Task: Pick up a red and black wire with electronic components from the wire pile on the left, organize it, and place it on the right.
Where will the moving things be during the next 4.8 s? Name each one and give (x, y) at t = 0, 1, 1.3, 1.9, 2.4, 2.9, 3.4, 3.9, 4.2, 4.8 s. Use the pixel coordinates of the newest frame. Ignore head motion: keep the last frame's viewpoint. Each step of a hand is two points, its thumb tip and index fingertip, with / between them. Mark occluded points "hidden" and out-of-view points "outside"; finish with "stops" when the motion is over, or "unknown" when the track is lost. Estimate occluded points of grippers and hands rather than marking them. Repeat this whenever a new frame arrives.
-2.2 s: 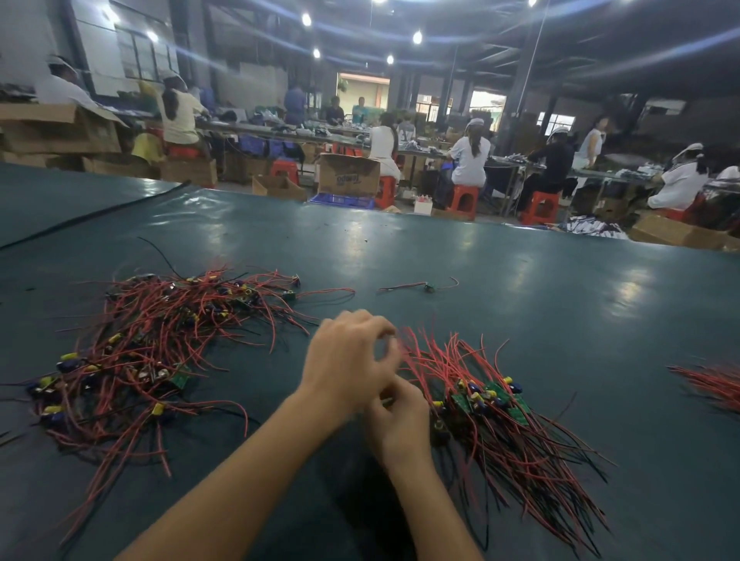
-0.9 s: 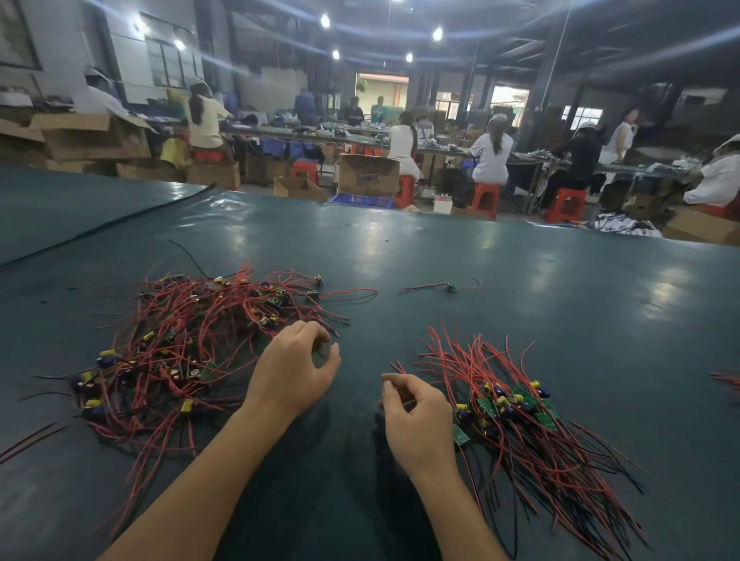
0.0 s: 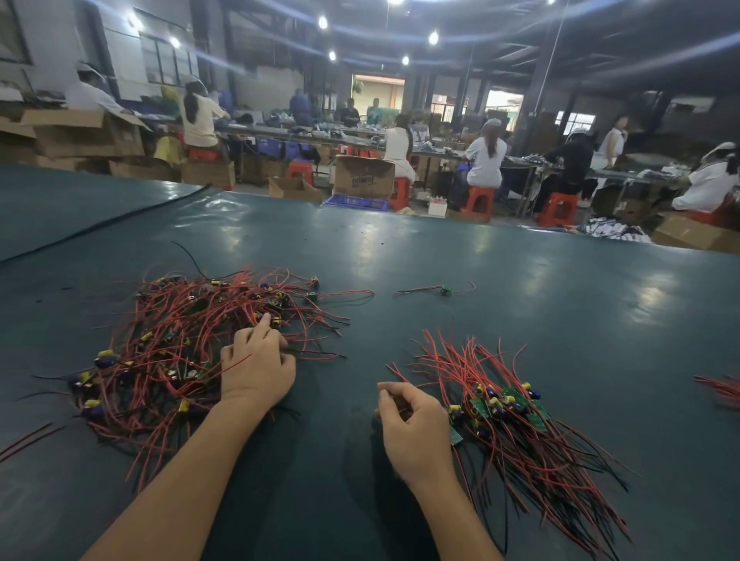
red and black wire with small circuit board: hidden (373, 357) (397, 377) (403, 366) (391, 373) (395, 370) (390, 365) (406, 375) (403, 374) (375, 363)
left hand: (284, 352)/(285, 346) (374, 340)/(359, 315) (400, 382)/(391, 342) (397, 348)/(412, 411) (398, 349)/(407, 397) (402, 363)/(392, 390) (406, 358)/(394, 381) (413, 364)/(414, 388) (411, 367)/(396, 390) (386, 354)/(371, 378)
right hand: (381, 392)/(373, 389) (404, 368)/(382, 379) (403, 364)/(390, 371) (419, 363)/(407, 364) (404, 364)/(396, 369) (431, 357)/(424, 357) (475, 349)/(471, 351) (430, 351)/(426, 359) (412, 354)/(405, 366) (475, 350)/(466, 355)

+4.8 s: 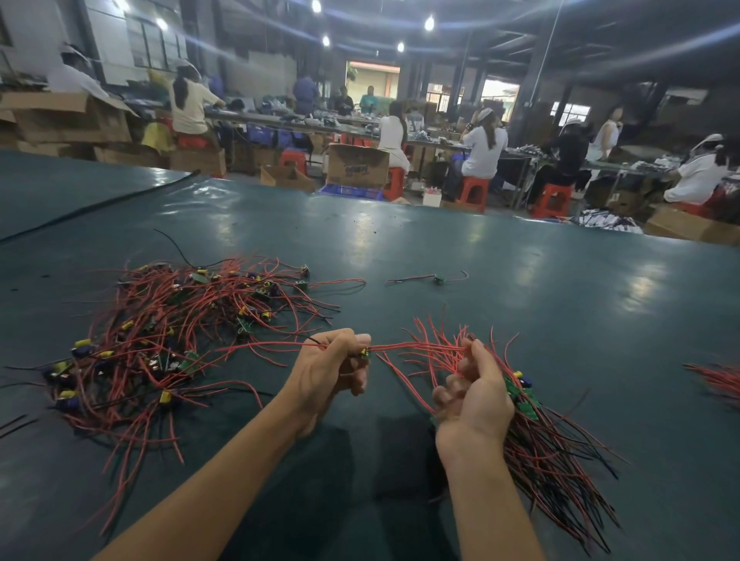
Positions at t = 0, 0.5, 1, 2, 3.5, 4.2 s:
red and black wire with small circuit board: (364, 352) (394, 352) (392, 344) (383, 345) (335, 313) hidden
left hand: (375, 342)/(360, 366) (397, 339)/(407, 367) (382, 354)/(397, 345) (398, 338)/(397, 363) (338, 298)/(351, 325) (356, 317)/(371, 370)
right hand: (467, 338)/(458, 344) (402, 342)/(389, 346) (373, 355)/(382, 328) (410, 335)/(394, 342) (408, 335)/(392, 329) (465, 367)/(457, 365)

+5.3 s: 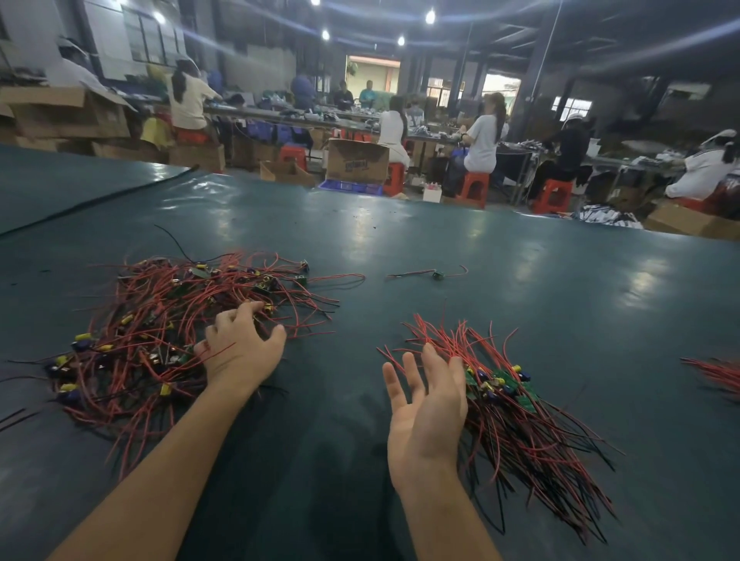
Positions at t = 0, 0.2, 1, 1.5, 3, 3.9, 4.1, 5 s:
red and black wire with small circuit board: hidden hidden (333, 310) (370, 340) (377, 346) (362, 325) (390, 330) (361, 314)
left hand: (278, 322)/(260, 306) (286, 333)/(269, 310) (332, 297)/(313, 292) (366, 316)/(398, 336) (384, 336)/(382, 356) (365, 310)/(374, 330) (381, 318)/(407, 377) (354, 300)/(368, 324)
right hand: (417, 348)/(450, 349) (415, 349)/(447, 346) (411, 348)/(417, 338) (383, 353)/(374, 342) (435, 332)/(436, 338) (387, 328)/(379, 331) (426, 323)/(406, 331) (377, 336)/(353, 346)

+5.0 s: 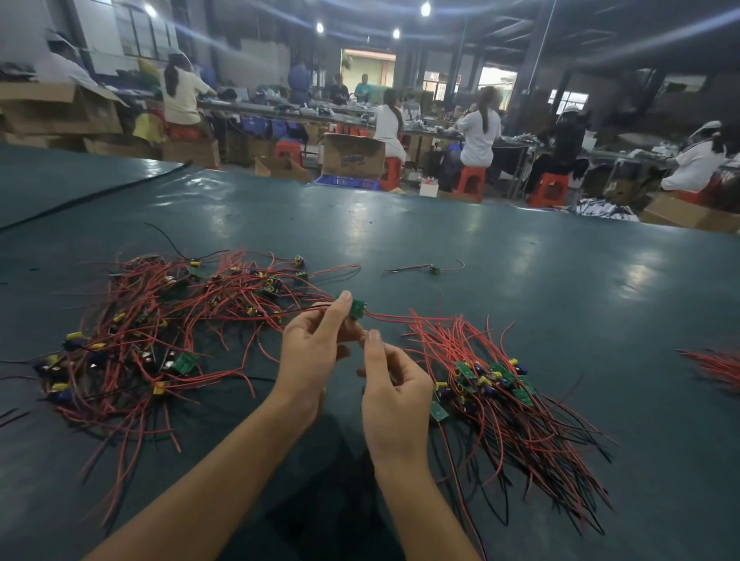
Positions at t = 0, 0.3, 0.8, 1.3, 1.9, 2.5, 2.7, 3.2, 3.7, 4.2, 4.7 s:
red and black wire with small circuit board: (356, 309) (381, 323) (381, 328) (373, 320) (347, 299) (407, 343) (439, 345) hidden hidden hidden hidden
left hand: (349, 295)/(363, 319) (384, 315)/(388, 334) (379, 318)/(382, 340) (370, 308)/(370, 335) (344, 294)/(349, 306) (396, 357)/(405, 315) (379, 346)/(387, 316) (310, 341)/(290, 307) (295, 333)/(280, 307) (285, 327)/(268, 303) (296, 328)/(277, 294)
right hand: (372, 331)/(348, 341) (390, 327)/(375, 332) (420, 323)/(414, 332) (460, 330)/(436, 324) (470, 313)/(441, 320) (410, 319)/(403, 319) (441, 318)/(433, 321) (426, 357)/(454, 329) (362, 357)/(374, 326) (361, 358)/(370, 330) (363, 364)/(369, 341)

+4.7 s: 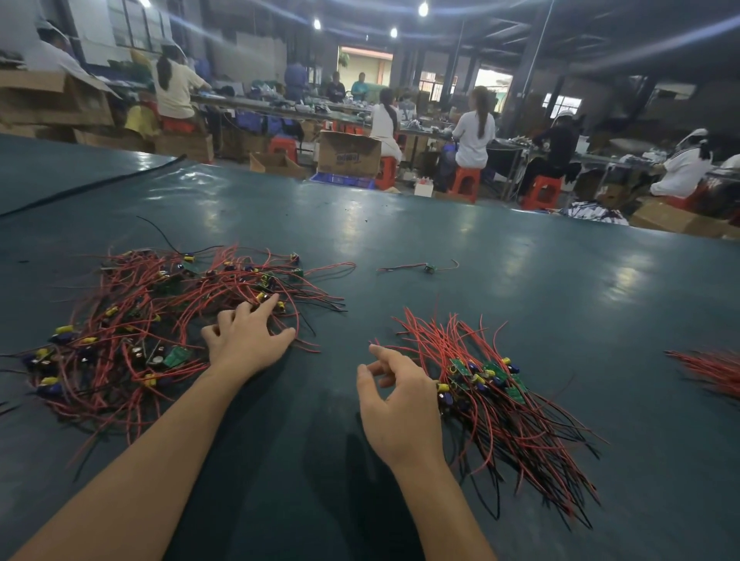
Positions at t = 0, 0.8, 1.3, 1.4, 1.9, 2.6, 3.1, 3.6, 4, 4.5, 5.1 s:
red and black wire with small circuit board: hidden (336, 309) (359, 355) (362, 359) (402, 366) (366, 351) (370, 345) (375, 354) (379, 353) (379, 345) (371, 350)
left hand: (292, 325)/(274, 291) (330, 300)/(321, 287) (378, 340)/(392, 333) (381, 345)/(391, 333) (410, 386)/(409, 365) (396, 330)/(389, 381) (385, 328)/(370, 371) (389, 339)/(365, 380) (399, 339)/(373, 382) (382, 324)/(398, 372) (384, 327)/(363, 372)
right hand: (360, 361)/(366, 338) (368, 355)/(369, 337) (380, 335)/(365, 347) (380, 334)/(372, 345) (417, 332)/(409, 348) (384, 336)/(372, 338) (415, 320)/(405, 335) (460, 325)/(451, 314) (477, 323)/(461, 316) (385, 325)/(361, 337) (446, 318)/(426, 317)

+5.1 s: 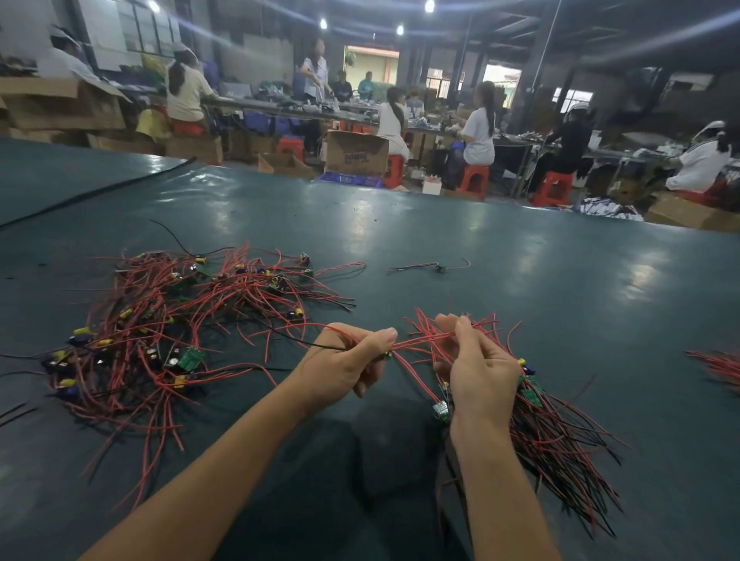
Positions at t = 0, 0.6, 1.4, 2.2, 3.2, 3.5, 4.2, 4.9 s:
red and black wire with small circuit board: (383, 352) (379, 348) (398, 316) (374, 321) (375, 326) (380, 335) (364, 340) (353, 333)
left hand: (397, 328)/(375, 374) (392, 327)/(372, 376) (409, 348)/(401, 316) (383, 324)/(395, 311) (383, 326)/(397, 335) (396, 330)/(400, 341) (386, 322)/(370, 362) (377, 316)/(360, 359)
right hand: (459, 319)/(439, 318) (481, 317)/(470, 314) (410, 318)/(409, 300) (395, 313)/(377, 317) (395, 322)/(385, 334) (403, 324)/(389, 342) (387, 329)/(376, 340) (450, 323)/(455, 306)

